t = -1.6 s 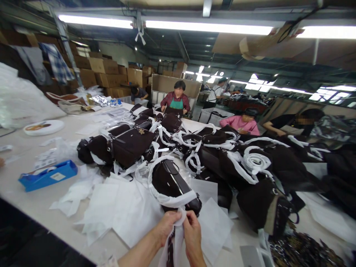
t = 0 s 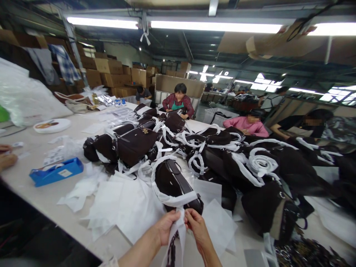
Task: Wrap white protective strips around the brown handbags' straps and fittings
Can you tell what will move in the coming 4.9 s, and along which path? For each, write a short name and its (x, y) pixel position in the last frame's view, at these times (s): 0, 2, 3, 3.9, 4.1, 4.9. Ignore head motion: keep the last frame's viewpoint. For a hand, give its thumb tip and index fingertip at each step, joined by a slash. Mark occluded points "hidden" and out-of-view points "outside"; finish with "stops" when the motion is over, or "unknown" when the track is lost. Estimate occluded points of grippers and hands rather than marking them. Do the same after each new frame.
white protective wrap around bag charm: (177, 237) (178, 241) (179, 236) (179, 234) (182, 239) (184, 233)
right hand: (185, 211)/(185, 217) (182, 206)/(181, 211) outside outside unknown

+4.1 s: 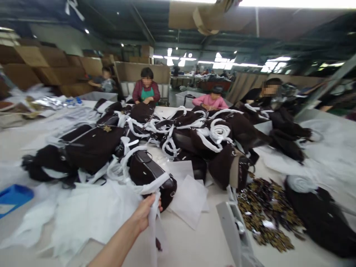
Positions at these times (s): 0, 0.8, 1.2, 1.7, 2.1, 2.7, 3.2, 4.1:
left hand: (157, 195)/(158, 199) (154, 193)/(158, 199) (153, 194)/(158, 201) (153, 195)/(159, 201) (152, 194)/(159, 200) (153, 195)/(158, 202) (152, 195)/(158, 201) (146, 195)/(157, 202)

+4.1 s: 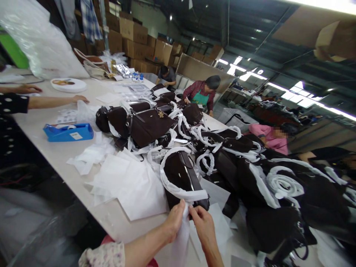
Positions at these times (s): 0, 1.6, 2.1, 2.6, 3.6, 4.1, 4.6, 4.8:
small brown handbag with wrapped handle: (183, 179) (183, 179) (177, 185) (181, 184) (179, 183) (182, 181) (194, 182) (194, 182)
white protective wrap around bag charm: (182, 231) (193, 232) (187, 222) (183, 214) (182, 238) (183, 244) (188, 245) (189, 245)
right hand: (190, 206)/(191, 218) (187, 207)/(185, 212) (170, 204)/(171, 214) (172, 209)/(171, 208) (190, 213)/(187, 220) (189, 210)/(178, 206) (195, 235)/(182, 234) (192, 234)/(184, 228)

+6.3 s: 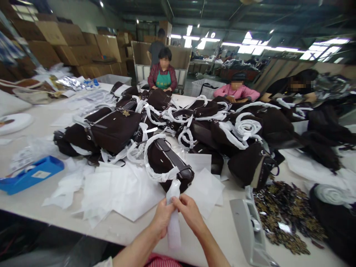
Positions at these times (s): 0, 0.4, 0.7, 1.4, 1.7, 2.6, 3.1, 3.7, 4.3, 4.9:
white protective wrap around bag charm: (174, 214) (171, 207) (172, 206) (171, 210) (174, 211) (174, 203) (177, 203) (176, 201) (175, 204) (172, 210)
left hand: (180, 201)/(178, 203) (174, 206)/(176, 208) (176, 207)/(174, 206) (176, 222)/(178, 209) (179, 221)/(179, 210) (181, 200)/(176, 205) (184, 200)/(179, 205) (182, 201)/(178, 206) (185, 208)/(183, 206) (173, 200)/(177, 213)
right hand: (176, 198)/(180, 206) (175, 191)/(180, 198) (178, 192)/(176, 197) (174, 200)/(173, 200) (173, 197)/(174, 200) unknown

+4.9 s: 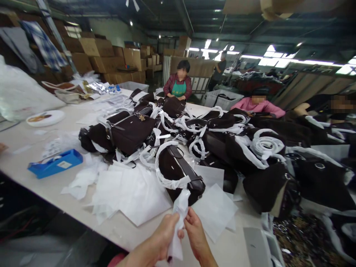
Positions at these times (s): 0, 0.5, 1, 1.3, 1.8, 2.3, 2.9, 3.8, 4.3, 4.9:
white protective wrap around bag charm: (179, 221) (176, 219) (179, 221) (176, 223) (174, 223) (179, 223) (178, 227) (174, 222) (175, 223) (172, 223)
left hand: (181, 211)/(184, 225) (178, 215)/(179, 230) (178, 210)/(181, 225) (183, 215)/(183, 228) (175, 236)/(177, 230) (180, 235)/(185, 238) (177, 234)/(187, 244) (175, 230)/(175, 232) (177, 238)/(176, 238) (173, 242)/(175, 232)

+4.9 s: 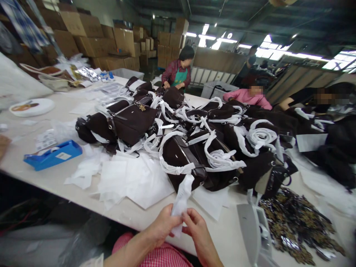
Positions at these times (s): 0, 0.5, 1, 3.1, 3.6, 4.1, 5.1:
left hand: (184, 219)/(184, 211) (182, 222)/(182, 215) (176, 214)/(178, 212) (187, 212)/(182, 215) (184, 212)/(180, 220) (180, 211)/(178, 219) (163, 203)/(173, 213)
right hand: (186, 212)/(182, 217) (184, 215)/(185, 224) (176, 213)/(176, 212) (228, 251)/(229, 265) (183, 222)/(187, 232) (179, 222)/(181, 230) (179, 222)/(176, 227)

